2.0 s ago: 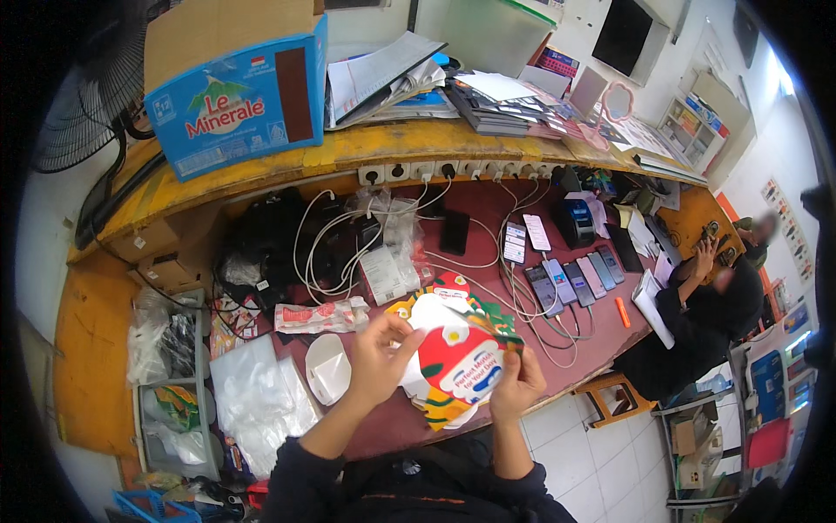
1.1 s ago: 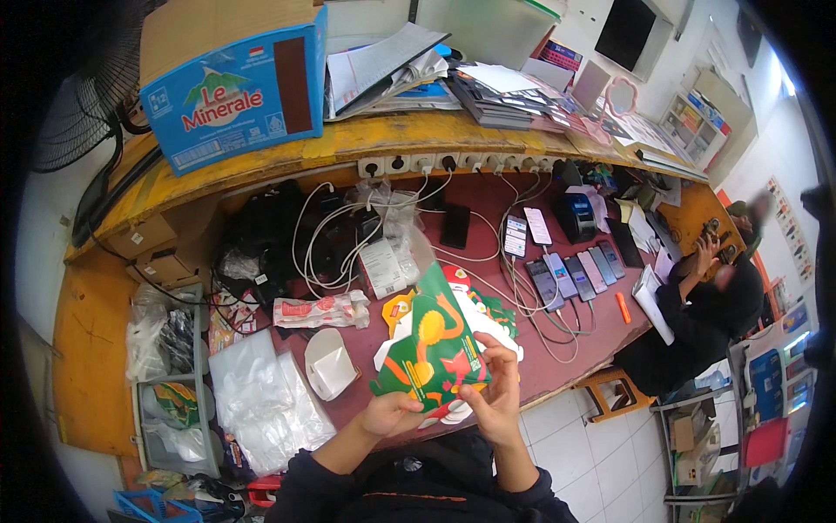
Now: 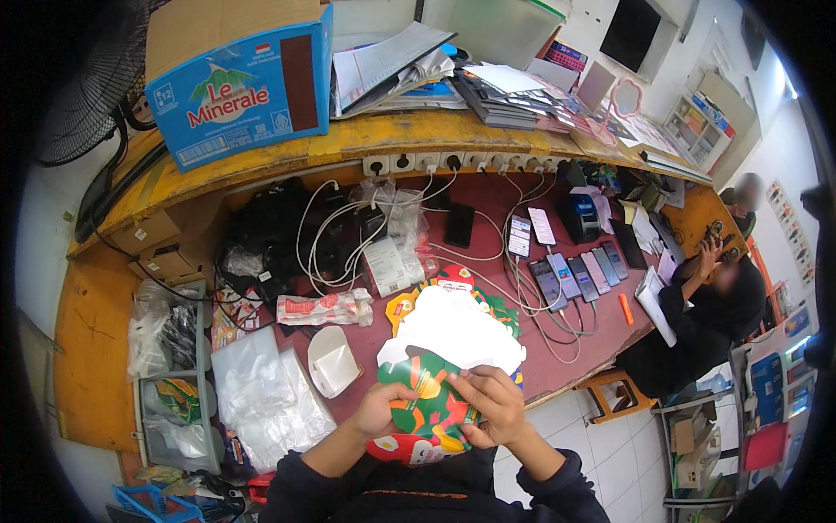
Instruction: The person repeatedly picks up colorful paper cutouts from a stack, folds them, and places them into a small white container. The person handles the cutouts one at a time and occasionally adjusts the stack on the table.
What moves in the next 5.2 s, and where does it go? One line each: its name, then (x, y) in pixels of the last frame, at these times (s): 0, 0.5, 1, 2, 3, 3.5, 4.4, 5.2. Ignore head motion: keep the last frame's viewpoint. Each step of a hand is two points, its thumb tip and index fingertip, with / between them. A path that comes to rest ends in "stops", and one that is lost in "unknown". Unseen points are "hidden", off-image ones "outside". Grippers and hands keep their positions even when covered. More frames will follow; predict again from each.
white paper container: (334, 361) (334, 361) (334, 361) (334, 361) (334, 361) (334, 361) (348, 370) (346, 380)
colorful paper box cutout: (425, 405) (446, 373) (433, 363) (427, 382) (421, 401) (421, 361) (356, 332) (354, 370)
left hand: (411, 395)/(435, 377) (445, 404)/(452, 385) (408, 364)/(434, 363) (412, 414)/(428, 390) (414, 395)/(429, 373) (418, 400)/(412, 354) (330, 365)/(311, 340) (326, 363)/(326, 362)
right hand: (460, 418)/(455, 383) (474, 393)/(480, 371) (459, 406)/(453, 397) (452, 385)/(452, 346) (454, 421)/(448, 383) (450, 360)/(455, 347) (355, 345)/(354, 327) (356, 391)/(349, 371)

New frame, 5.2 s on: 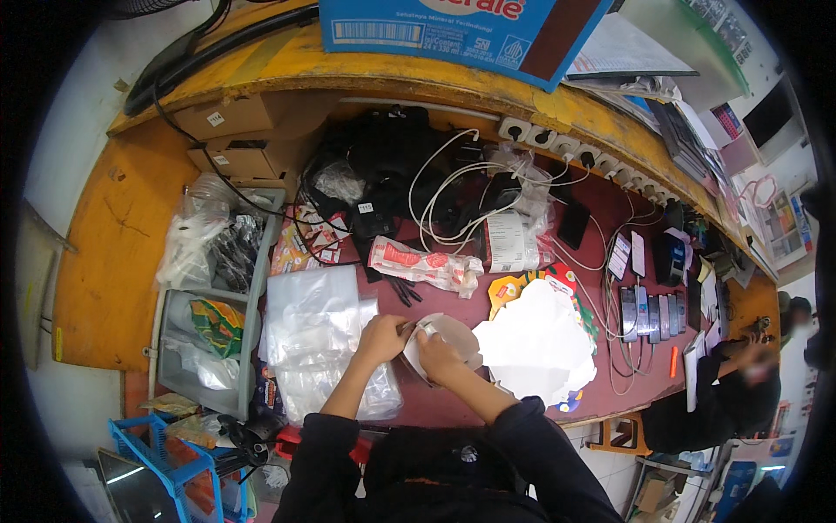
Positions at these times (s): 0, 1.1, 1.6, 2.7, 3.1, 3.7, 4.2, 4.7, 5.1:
white paper container: (428, 352) (415, 326) stops
colorful paper box cutout: (444, 346) (418, 323) stops
colorful paper box cutout: (536, 343) (536, 343) (534, 339) (586, 377) (592, 382) (580, 414) (555, 435) (546, 439) (579, 397)
left hand: (411, 327)/(407, 323) (430, 361)/(377, 313) (545, 384)/(549, 364) (546, 366)/(552, 361) (554, 407)/(567, 392) (516, 435)/(537, 411) (514, 413)/(535, 400) (515, 411)/(534, 395) (556, 432)/(567, 374)
right hand: (427, 362)/(426, 338) (522, 337)/(539, 319) (569, 371)/(596, 369) (573, 411)/(580, 415) (588, 410)/(586, 413) (598, 407)/(622, 360) (585, 425)/(580, 424) (567, 449)/(571, 422) (572, 412)/(581, 396)

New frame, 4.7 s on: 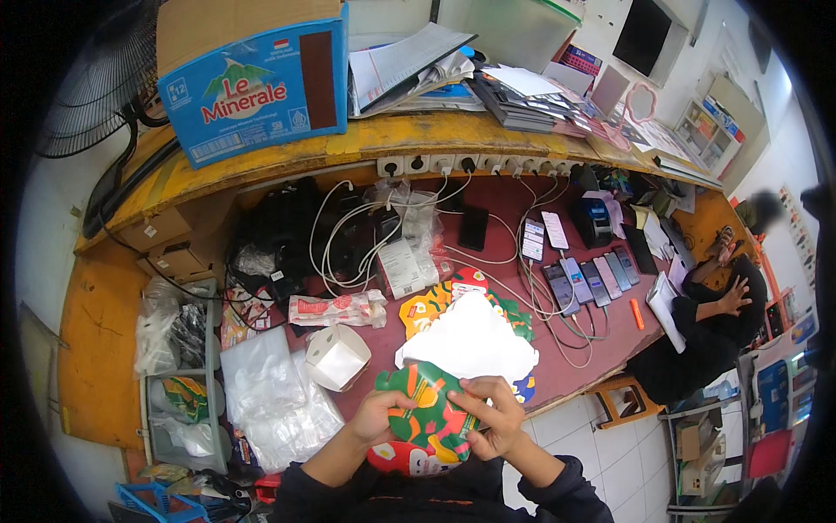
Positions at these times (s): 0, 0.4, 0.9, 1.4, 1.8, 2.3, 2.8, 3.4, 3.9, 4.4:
colorful paper box cutout: (422, 418) (447, 373) (444, 410) (448, 363) (432, 366) (443, 404) (433, 421) (438, 360) (389, 361) (360, 361)
left hand: (411, 405)/(432, 387) (447, 414)/(454, 359) (433, 412)/(448, 393) (430, 373)/(442, 365) (415, 408)/(437, 371) (421, 410)/(436, 393) (415, 410)/(438, 391) (454, 412)/(456, 390) (374, 388)/(382, 374) (319, 351)/(320, 348)
right hand: (470, 428)/(460, 401) (472, 393)/(472, 375) (466, 394)/(459, 380) (479, 386)/(490, 393) (468, 395)/(478, 363) (465, 380)/(461, 357) (472, 416)/(459, 405) (467, 357)/(464, 347) (379, 380)/(364, 355) (349, 374)/(347, 356)

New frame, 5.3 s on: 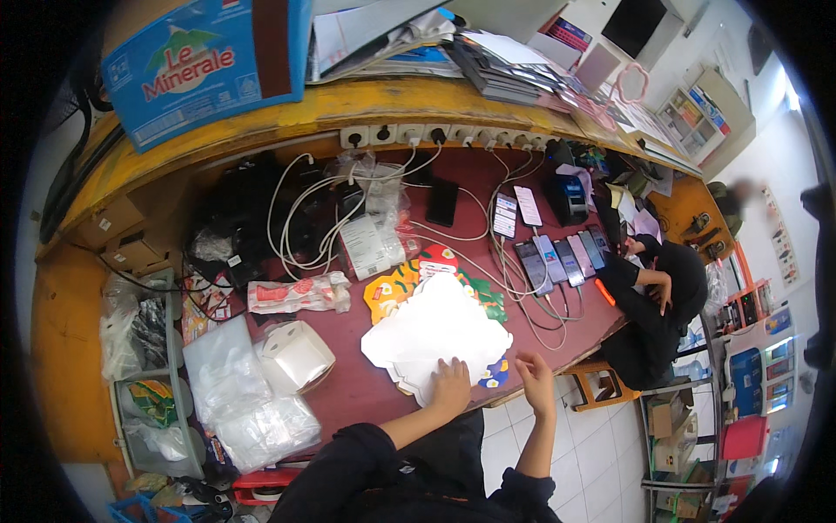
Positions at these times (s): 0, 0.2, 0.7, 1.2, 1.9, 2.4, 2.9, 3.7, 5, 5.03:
colorful paper box cutout: (436, 336) (439, 337) (471, 339) (451, 375) (408, 356) (428, 387) (423, 407) (394, 412) (417, 361) (417, 361)
left hand: (468, 389)/(460, 366) (460, 386)/(454, 376) (451, 345)/(452, 341) (403, 340)/(418, 338) (396, 380)/(415, 352) (404, 420)/(424, 389) (388, 400)/(414, 376) (384, 398)/(400, 370) (392, 371)/(402, 349) (393, 374)/(402, 351)
right hand: (514, 362)/(516, 352) (526, 364)/(529, 355) (491, 351)/(507, 330) (465, 358)/(468, 351) (443, 389)/(452, 378) (449, 365)/(464, 307) (451, 372)/(444, 346) (438, 418)/(426, 379) (450, 376)/(463, 385) (453, 375)/(464, 386)

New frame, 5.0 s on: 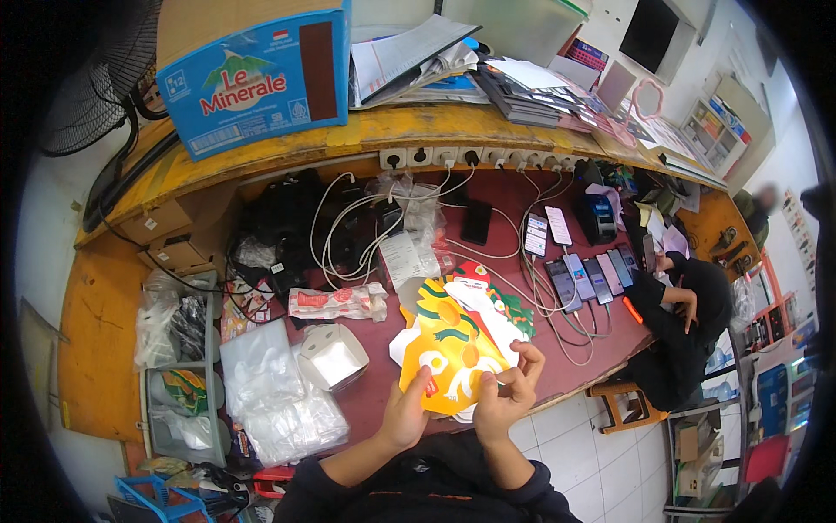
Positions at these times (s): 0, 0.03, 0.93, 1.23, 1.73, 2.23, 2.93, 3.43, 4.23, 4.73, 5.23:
colorful paper box cutout: (444, 350) (444, 350) (434, 370) (438, 377) (434, 395) (426, 412) (420, 340) (349, 362) (359, 357) (345, 347) (334, 352)
left hand: (422, 368)/(433, 350) (422, 371)/(432, 352) (405, 404)/(431, 380) (411, 400)/(430, 383) (411, 394)/(434, 370) (409, 397)/(432, 376) (414, 393)/(379, 333) (348, 391)/(310, 335) (321, 342)/(321, 337) (314, 340)/(313, 346) (323, 315)/(312, 305)
right hand: (475, 373)/(487, 383) (477, 373)/(488, 384) (461, 369)/(462, 329) (459, 355)/(452, 335) (473, 380)/(451, 373) (466, 417)/(450, 393) (460, 347)/(456, 340) (373, 326)/(380, 309) (344, 368)/(343, 351) (352, 377)/(342, 332) (355, 334)/(350, 318)

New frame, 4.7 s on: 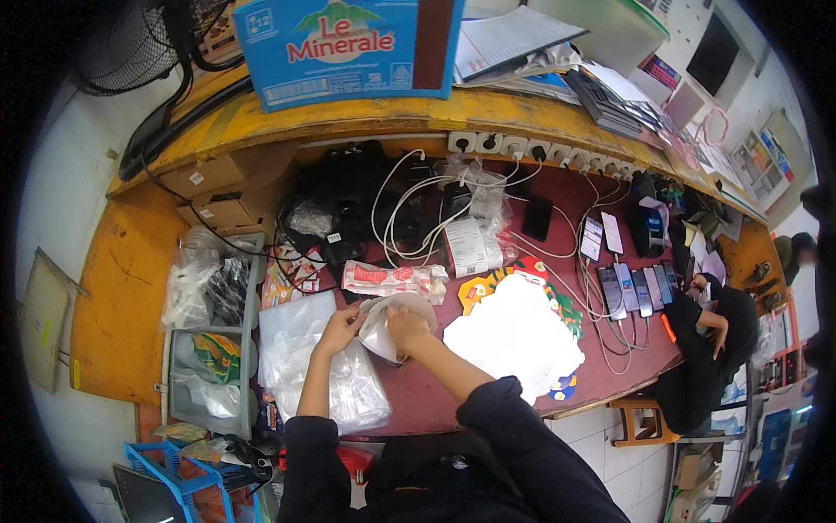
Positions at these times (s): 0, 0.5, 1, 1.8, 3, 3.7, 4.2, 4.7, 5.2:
colorful paper box cutout: (513, 337) (513, 337) (509, 342) (514, 375) (513, 321) (486, 397) (485, 387) (499, 365) (500, 362)
left hand: (366, 317)/(363, 323) (389, 293)/(377, 282) (530, 395)/(520, 359) (527, 354)/(540, 343) (495, 395)/(515, 369) (478, 395)/(494, 374) (485, 388)/(500, 371) (493, 406)/(503, 390) (466, 371)/(500, 355)
right hand: (399, 358)/(394, 311) (418, 316)/(413, 299) (579, 383)/(577, 376) (536, 371)/(544, 344) (526, 383)/(558, 339) (547, 391)/(535, 387) (527, 415)/(533, 368) (529, 396)/(537, 381) (524, 404)/(522, 395)

